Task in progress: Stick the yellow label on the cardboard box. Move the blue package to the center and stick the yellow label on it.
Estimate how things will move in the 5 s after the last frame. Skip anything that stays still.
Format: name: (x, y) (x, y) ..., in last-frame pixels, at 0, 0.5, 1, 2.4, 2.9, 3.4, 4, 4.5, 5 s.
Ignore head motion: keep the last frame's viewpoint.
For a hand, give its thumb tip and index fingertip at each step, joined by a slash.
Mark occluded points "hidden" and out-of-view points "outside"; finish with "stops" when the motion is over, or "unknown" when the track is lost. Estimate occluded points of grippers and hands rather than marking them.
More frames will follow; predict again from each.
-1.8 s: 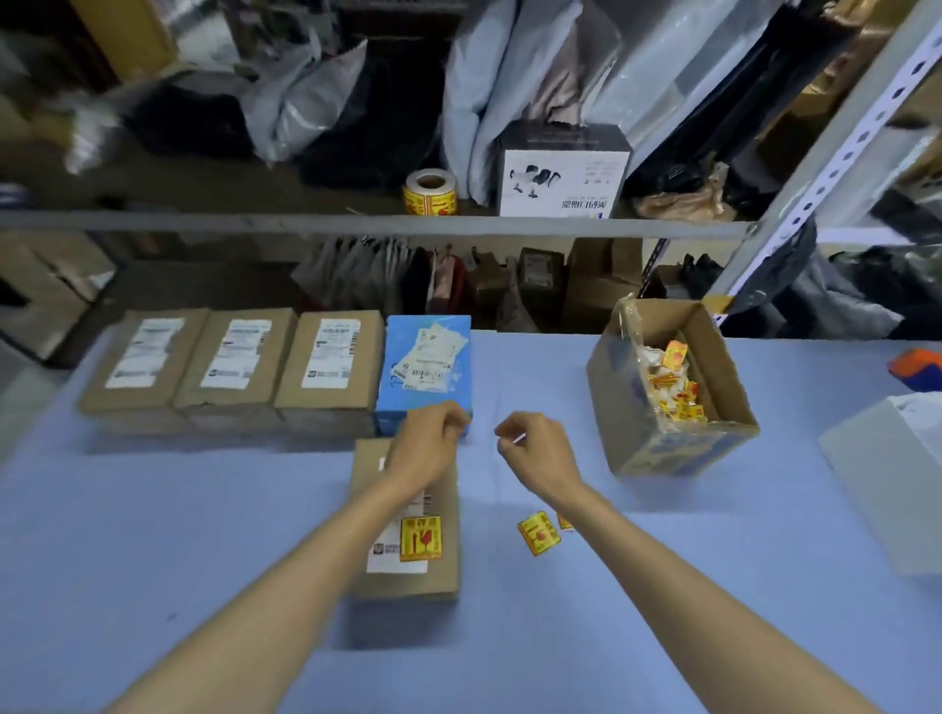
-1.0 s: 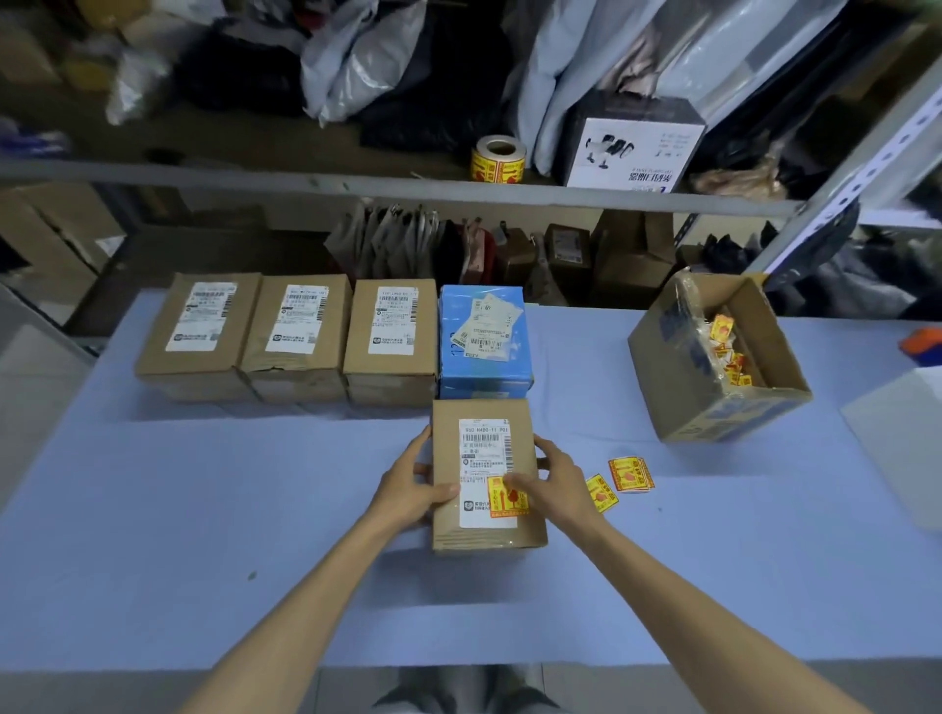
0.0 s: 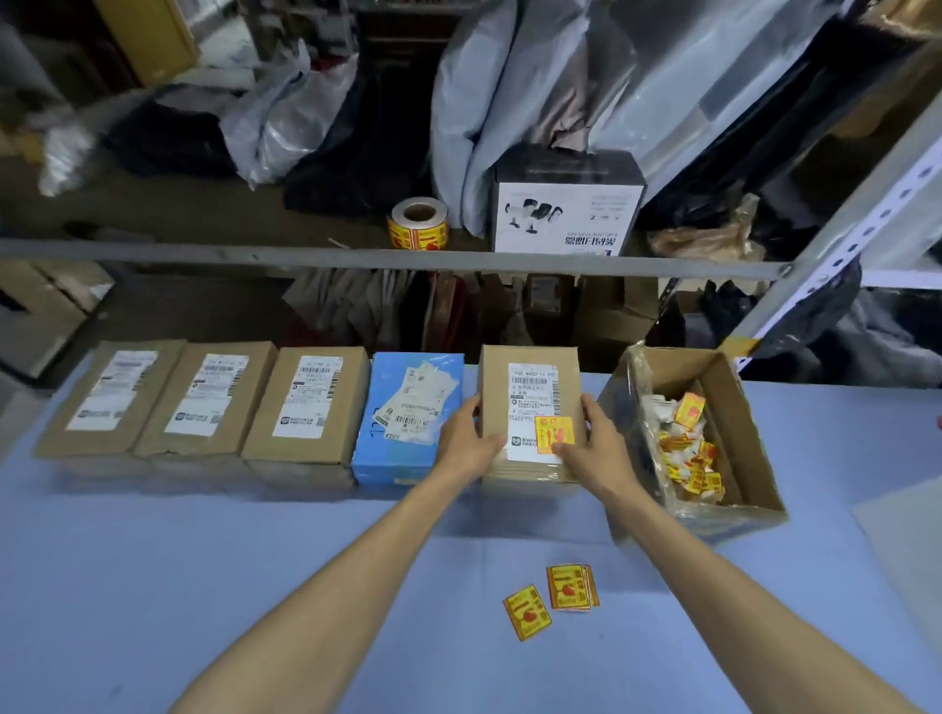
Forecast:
blue package: (409, 415) (409, 415) (418, 414) (386, 607) (386, 604) (388, 610) (357, 655) stops
yellow fragile label: (527, 611) (527, 611) (527, 611) (527, 611) (527, 611) (501, 609) (387, 593) (398, 587) (407, 580)
left hand: (505, 440)/(486, 397) (507, 435)/(496, 399) (410, 456)/(385, 411) (350, 631)/(342, 573) (353, 628)/(345, 558) (352, 633)/(343, 567) (373, 573)/(376, 567) (374, 566)/(380, 556) (378, 572)/(379, 573)
right hand: (555, 443)/(582, 395) (554, 442)/(576, 399) (441, 458)/(452, 426) (404, 681)/(442, 565) (492, 613)/(487, 583) (513, 604)/(508, 596) (380, 592)/(401, 580) (398, 583)/(409, 578) (408, 569)/(416, 566)

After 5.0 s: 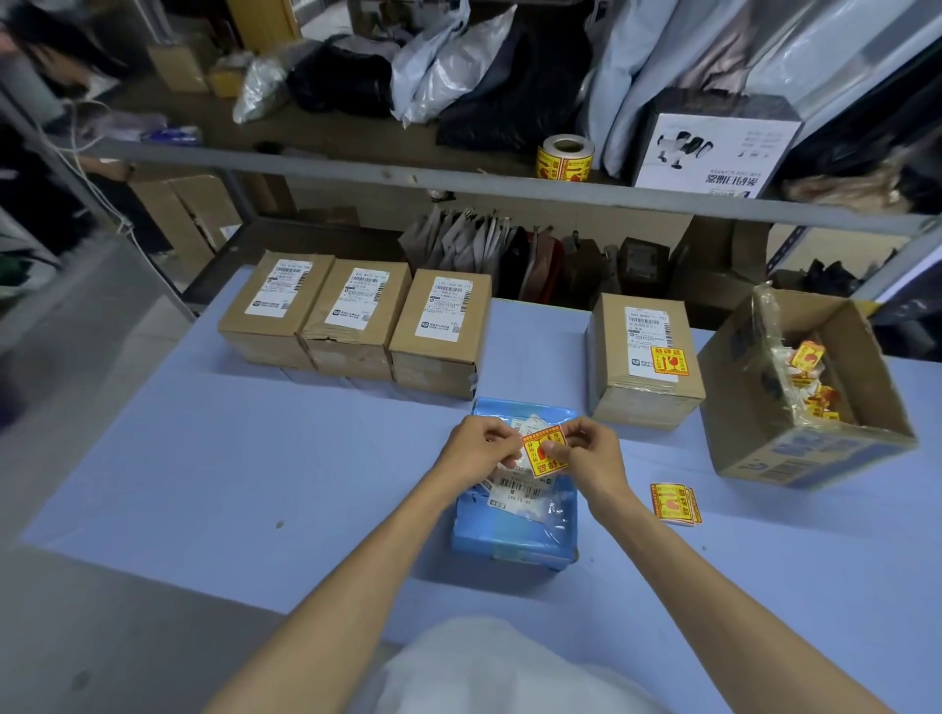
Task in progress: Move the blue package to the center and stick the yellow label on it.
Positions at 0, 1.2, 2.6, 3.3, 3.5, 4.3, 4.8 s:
yellow fragile label: (546, 450) (522, 433) (517, 451) (523, 443) (523, 442) (526, 433) (522, 423)
left hand: (519, 441)/(520, 443) (515, 439)/(518, 445) (520, 435)/(519, 441) (518, 425)/(523, 434) (519, 423)/(522, 433) (527, 408)/(525, 427) (519, 407)/(527, 418)
right hand: (545, 444)/(556, 438) (526, 442)/(523, 438) (533, 433)/(522, 449) (535, 422)/(524, 436) (528, 421)/(524, 436) (533, 413)/(524, 429) (526, 408)/(519, 422)

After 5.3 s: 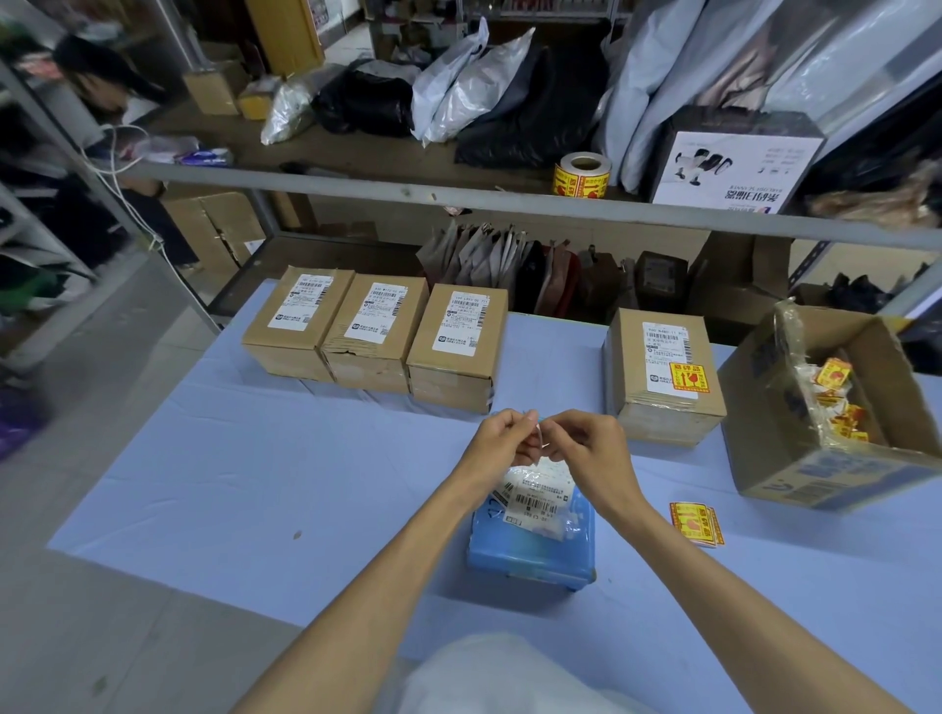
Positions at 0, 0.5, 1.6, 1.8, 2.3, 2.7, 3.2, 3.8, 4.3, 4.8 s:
yellow fragile label: (540, 437) (538, 435) (544, 437) (541, 438) (543, 427) (542, 431) (547, 429) (548, 432) (547, 435) (548, 465)
white label backing paper: hidden hidden hidden hidden (530, 441) (509, 428) (495, 409) hidden hidden hidden
left hand: (535, 412)/(540, 432) (534, 416)/(540, 429) (539, 406)/(542, 427) (541, 416)/(537, 427) (529, 418)/(532, 420) (507, 422)/(496, 428) (502, 401)/(502, 430) (531, 436)/(530, 437) (500, 424)/(509, 425) (557, 447)/(546, 452)
right hand: (546, 423)/(534, 434) (546, 422)/(532, 429) (555, 426)/(543, 436) (545, 424)/(537, 435) (549, 430)/(540, 440) (567, 430)/(557, 437) (574, 424)/(563, 431) (569, 427)/(572, 429) (565, 436)/(564, 440) (553, 464)/(556, 444)

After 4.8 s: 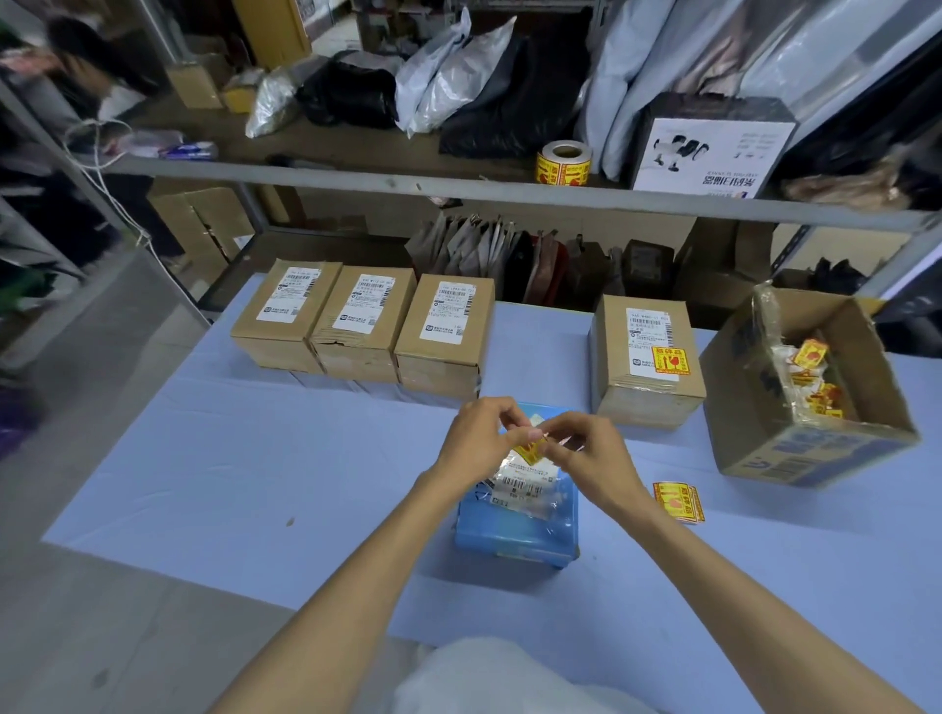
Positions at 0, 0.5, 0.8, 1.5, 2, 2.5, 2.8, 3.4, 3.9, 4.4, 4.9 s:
yellow fragile label: (531, 446) (542, 423) (548, 434) (542, 453) (539, 470) (538, 475) (541, 482) (542, 493) stops
left hand: (540, 428)/(530, 433) (511, 411)/(517, 424) (494, 416)/(499, 425) (533, 449)/(525, 454) (538, 474)/(509, 442) (525, 470)/(519, 477) (528, 477)/(522, 480) (530, 491)/(498, 469) (535, 493)/(501, 474) (525, 498)/(523, 482) (517, 503)/(530, 483)
right hand: (536, 444)/(539, 425) (555, 430)/(559, 436) (558, 435)/(568, 439) (555, 453)/(560, 457) (556, 463)/(559, 468) (557, 475)/(561, 478) (557, 486)/(562, 485) (561, 496)/(588, 473) (558, 498)/(581, 480) (560, 494)/(553, 482) (554, 505)/(553, 472)

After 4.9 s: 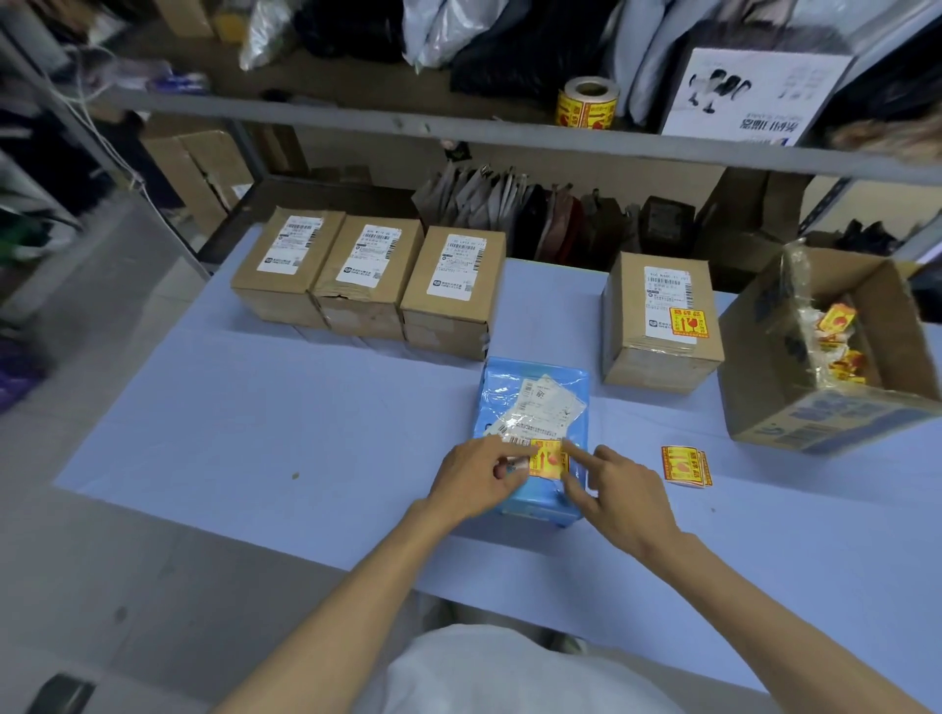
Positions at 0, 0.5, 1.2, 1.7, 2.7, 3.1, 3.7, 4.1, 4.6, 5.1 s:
blue package: (531, 439) (534, 438) (524, 424) (531, 420) stops
yellow fragile label: (548, 458) (550, 452) (549, 438) stops
white label backing paper: (511, 465) (508, 441) (503, 407) (539, 387) (575, 371) (607, 340) (850, 334) (871, 309) hidden hidden
left hand: (523, 462)/(538, 443) (545, 461)/(494, 420) (510, 409)/(514, 398) (539, 381)/(549, 375) (577, 364)/(575, 363) (606, 346)/(600, 330) (852, 337)/(846, 319) (869, 312)/(871, 289) (626, 367)/(631, 358) (508, 427)/(479, 400)
right hand: (562, 465)/(561, 433) (540, 458)/(585, 442) (555, 429)/(573, 394) (546, 391)/(547, 388) (575, 368)/(573, 375) (617, 344)/(613, 334) (842, 336)/(839, 344) outside/(921, 304) (685, 381)/(675, 371) (562, 434)/(584, 421)

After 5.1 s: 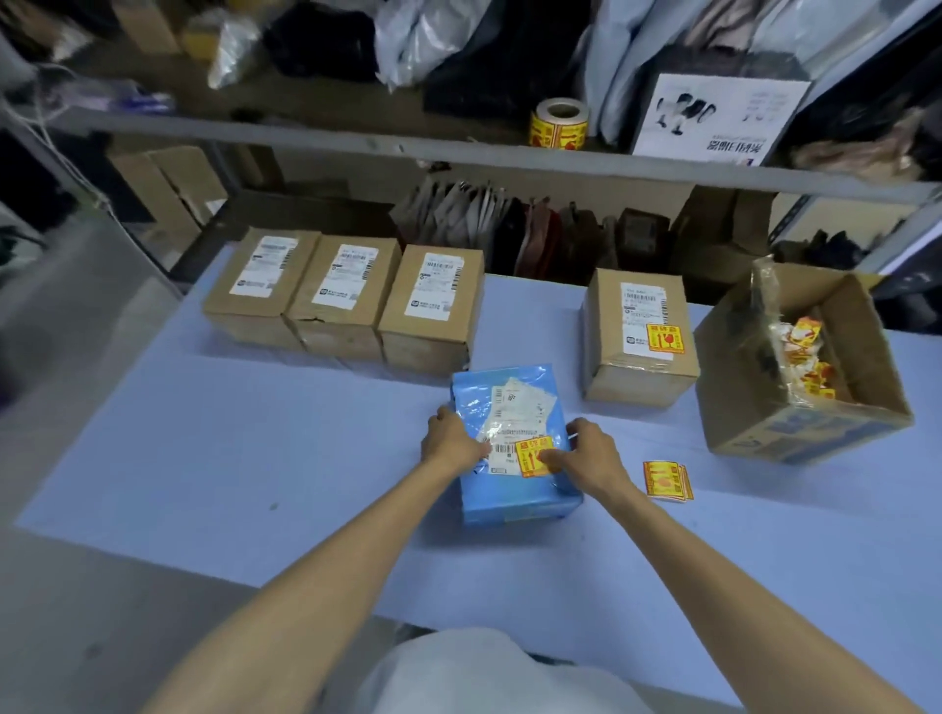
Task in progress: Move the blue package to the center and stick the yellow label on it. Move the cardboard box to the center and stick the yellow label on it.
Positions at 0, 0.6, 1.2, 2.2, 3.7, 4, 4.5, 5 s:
blue package: (514, 440) (528, 364) (535, 321) stops
yellow fragile label: (536, 455) (550, 378) (552, 339) stops
cardboard box with white shipping label: (433, 305) (433, 305) (433, 305) (438, 298) (477, 452) (551, 446) (565, 450) (563, 452)
left hand: (487, 449)/(459, 421) (508, 394)/(502, 346) (516, 353)/(493, 301) (434, 312)/(410, 279) (456, 483)/(430, 426) (536, 466)/(509, 410) (549, 472)/(518, 406) (554, 457)/(521, 409)
right hand: (541, 455)/(563, 440) (545, 399)/(562, 366) (545, 358)/(567, 329) (447, 318)/(462, 309) (509, 496)/(523, 419) (572, 479)/(599, 422) (589, 486)/(617, 423) (661, 501)/(656, 471)

